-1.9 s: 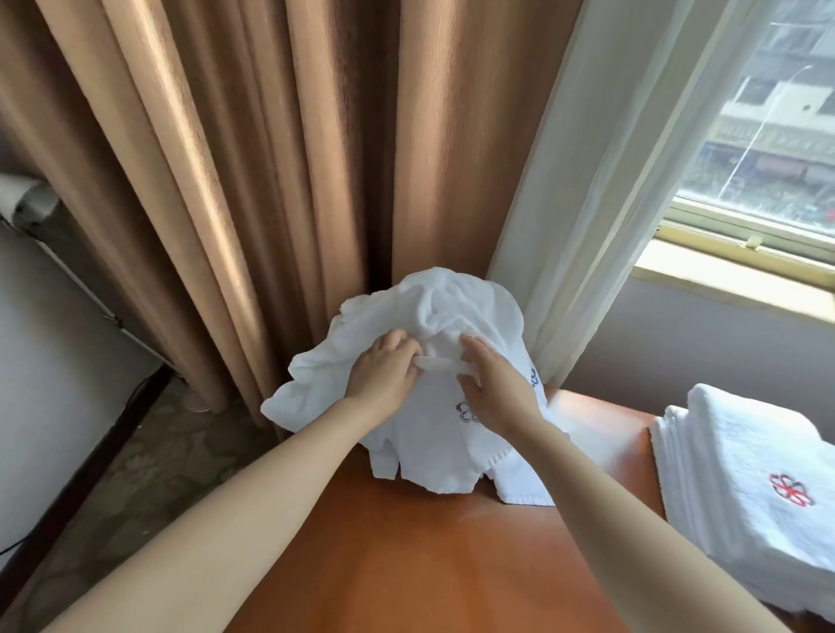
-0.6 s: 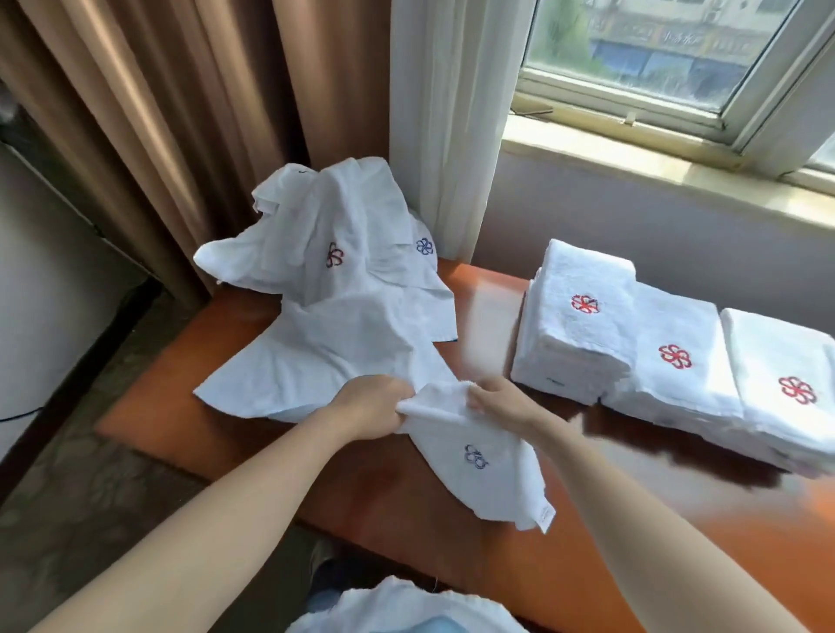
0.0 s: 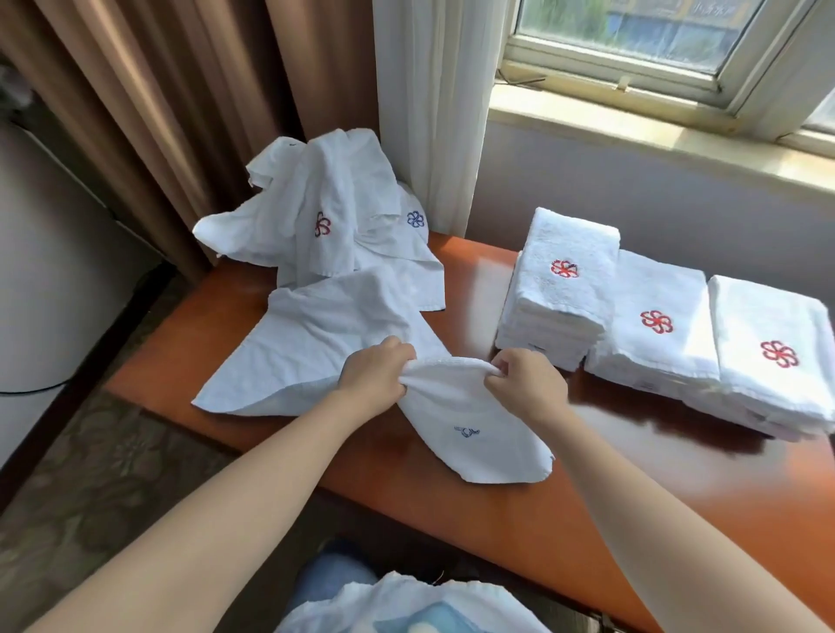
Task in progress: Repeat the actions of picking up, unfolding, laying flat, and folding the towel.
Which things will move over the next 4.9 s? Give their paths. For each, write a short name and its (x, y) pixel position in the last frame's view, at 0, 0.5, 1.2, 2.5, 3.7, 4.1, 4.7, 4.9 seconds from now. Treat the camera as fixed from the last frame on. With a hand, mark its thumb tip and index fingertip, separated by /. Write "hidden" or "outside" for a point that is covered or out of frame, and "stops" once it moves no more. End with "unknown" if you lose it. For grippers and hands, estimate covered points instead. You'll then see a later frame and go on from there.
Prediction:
white towel with a blue flower: (365, 346) (339, 347) (251, 370) (410, 431) (446, 421) (456, 433) (436, 458) (432, 460)
left hand: (395, 379)/(408, 366) (301, 349)/(295, 360) (121, 261)/(128, 234) (415, 354)/(419, 317) (518, 345)/(515, 344) (526, 353)/(523, 353) (515, 433)/(508, 432) (511, 455)/(497, 455)
right hand: (498, 378)/(497, 384) (454, 340)/(443, 334) (379, 398)/(412, 343) (501, 402)/(505, 363) (611, 373)/(611, 373) (625, 386)/(624, 375) (602, 466)/(583, 466) (587, 481)/(581, 496)

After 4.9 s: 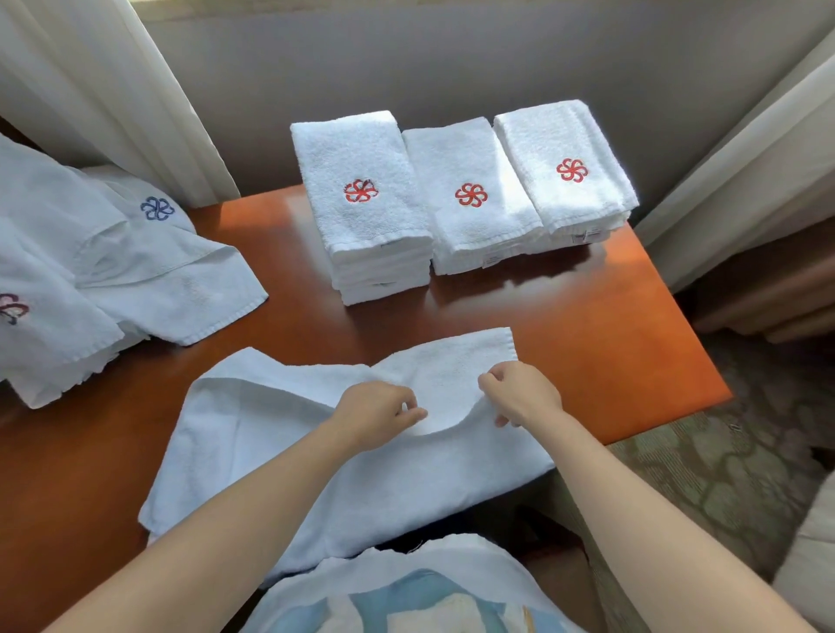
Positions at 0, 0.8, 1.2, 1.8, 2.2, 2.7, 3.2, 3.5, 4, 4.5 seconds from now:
white towel with a blue flower: (359, 463) (373, 452) (412, 410) (447, 399) (449, 394) (406, 398) (384, 411) (409, 411) (408, 402) (413, 405)
left hand: (424, 403)/(413, 409) (416, 352)/(405, 349) (443, 307)/(454, 293) (341, 353)/(349, 337) (302, 413)/(262, 394) (200, 383)/(195, 381) (156, 383)/(164, 403) (234, 407)/(214, 450) (223, 418)/(220, 398) (205, 417)/(209, 416)
right hand: (494, 381)/(496, 397) (493, 342)/(495, 341) (540, 285)/(546, 277) (424, 325)/(410, 299) (343, 382)/(327, 368) (306, 392)/(318, 341) (285, 377)/(282, 373) (306, 436)/(300, 430) (298, 382)/(291, 372) (288, 380)/(267, 355)

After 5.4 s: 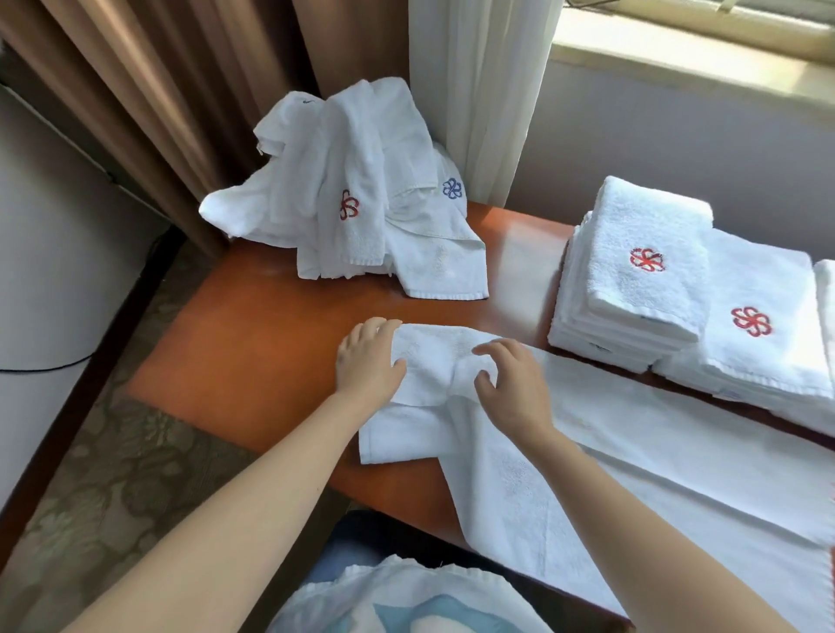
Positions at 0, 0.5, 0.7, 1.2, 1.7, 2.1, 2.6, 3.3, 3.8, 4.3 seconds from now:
white towel with a blue flower: (587, 457) (566, 465) (565, 465) (537, 453) (534, 461) stops
left hand: (400, 356)/(396, 319) (382, 439)/(348, 422) (387, 457)/(372, 432) (320, 384)/(317, 372) (354, 404)/(368, 390) (446, 413)/(465, 387) (533, 415)/(506, 351) (523, 455)/(537, 369) (527, 501)/(541, 410) (423, 531)/(441, 440)
right hand: (487, 375)/(476, 353) (459, 453)/(473, 425) (450, 462)/(477, 430) (444, 453)/(461, 433) (445, 457)/(454, 446) (528, 462)/(531, 443) (599, 472)/(639, 435) (602, 510)/(657, 435) (594, 504)/(630, 445) (482, 523)/(507, 468)

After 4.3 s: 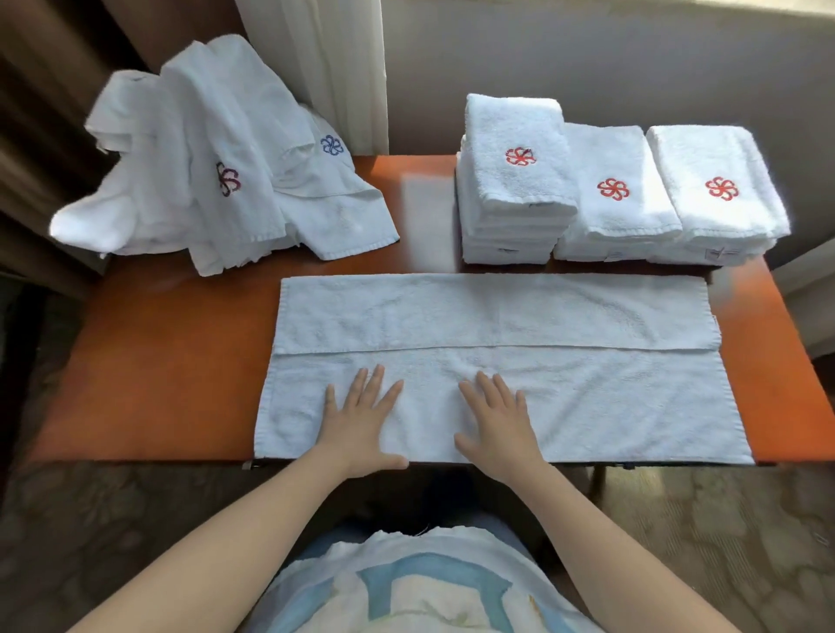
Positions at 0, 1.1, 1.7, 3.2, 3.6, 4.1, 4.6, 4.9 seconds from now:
white towel with a blue flower: (498, 365) (486, 355) (503, 316) (460, 333) (400, 372) (372, 377) (387, 371) (387, 368)
left hand: (408, 461)/(398, 377) (308, 372)/(312, 369) (313, 285)/(318, 285) (360, 355)/(355, 317) (292, 385)/(288, 349) (388, 398)/(413, 381) (438, 405)/(435, 395) (454, 372)/(437, 377)
right hand: (457, 431)/(464, 377) (474, 377)/(468, 373) (467, 281)/(455, 282) (466, 366)/(458, 334) (411, 399)/(393, 369) (475, 438)/(478, 401) (457, 442)/(470, 413) (484, 419)/(497, 419)

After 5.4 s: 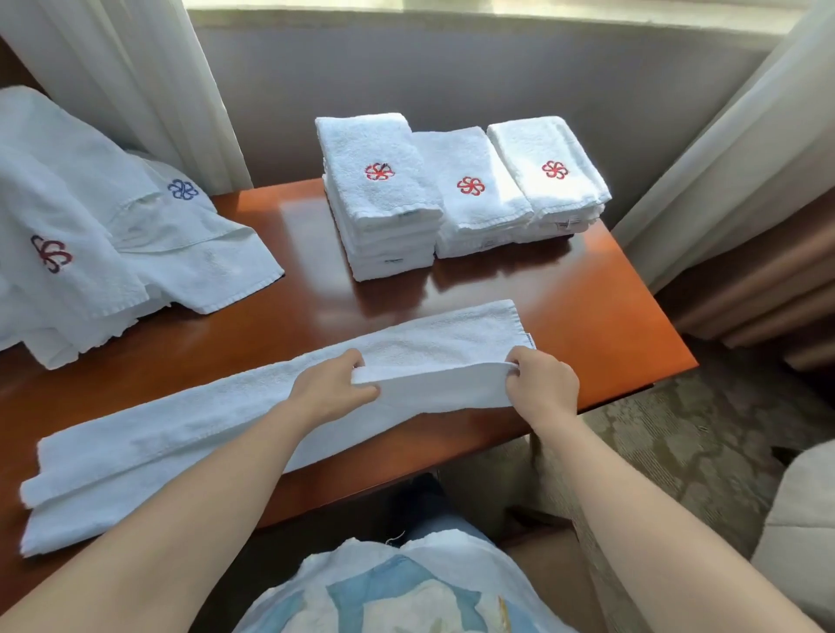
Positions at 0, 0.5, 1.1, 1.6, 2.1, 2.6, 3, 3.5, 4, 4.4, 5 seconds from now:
white towel with a blue flower: (294, 411) (304, 397) (310, 394) (325, 388) (341, 385) (341, 385) (341, 385) (341, 385) (341, 385) (324, 390) (358, 377)
left hand: (376, 386)/(362, 376) (353, 337)/(356, 342) (385, 328)/(384, 317) (397, 320)/(396, 318) (459, 362)/(452, 316) (435, 371)/(414, 322) (329, 389)/(299, 348) (201, 447)/(171, 407) (172, 446)/(132, 402) (146, 430)/(117, 430) (233, 372)/(240, 385)
right hand: (523, 369)/(511, 366) (507, 294)/(498, 297) (505, 306)/(514, 293) (524, 284)/(526, 293) (491, 326)/(482, 297) (472, 345)/(474, 304) (387, 371)/(373, 328) (267, 413)/(256, 373) (251, 414)/(273, 360) (239, 423)/(247, 374) (212, 369)/(215, 394)

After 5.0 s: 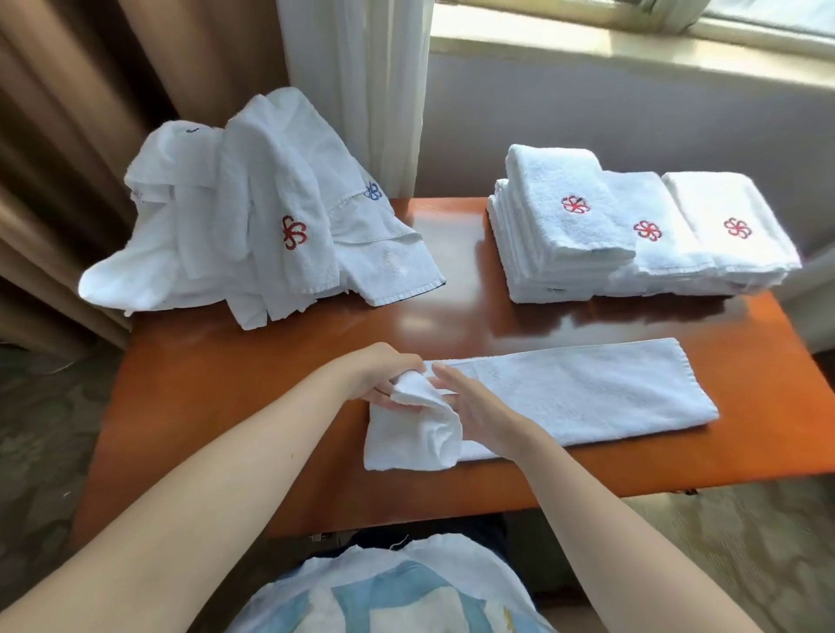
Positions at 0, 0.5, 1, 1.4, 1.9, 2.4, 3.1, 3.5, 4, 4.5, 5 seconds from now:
white towel with a blue flower: (528, 402) (557, 401) (563, 396) (571, 392) (554, 403) (538, 406) (499, 409) (507, 403) (514, 392) stops
left hand: (422, 371)/(419, 384) (480, 336)/(480, 367) (458, 402)/(464, 387) (441, 408)/(449, 396) (434, 458)/(414, 403) (411, 443)/(400, 408) (368, 457)/(379, 422) (391, 418)/(396, 401) (447, 408)/(417, 362) (432, 394)/(421, 362) (461, 435)/(419, 356)
right hand: (427, 367)/(405, 388) (515, 396)/(504, 388) (530, 390)/(529, 393) (501, 371)/(496, 332) (430, 364)/(424, 352) (412, 359)/(429, 355) (396, 354)/(367, 339) (413, 356)/(414, 356) (466, 351)/(460, 348) (475, 359)/(470, 347) (464, 377)/(450, 342)

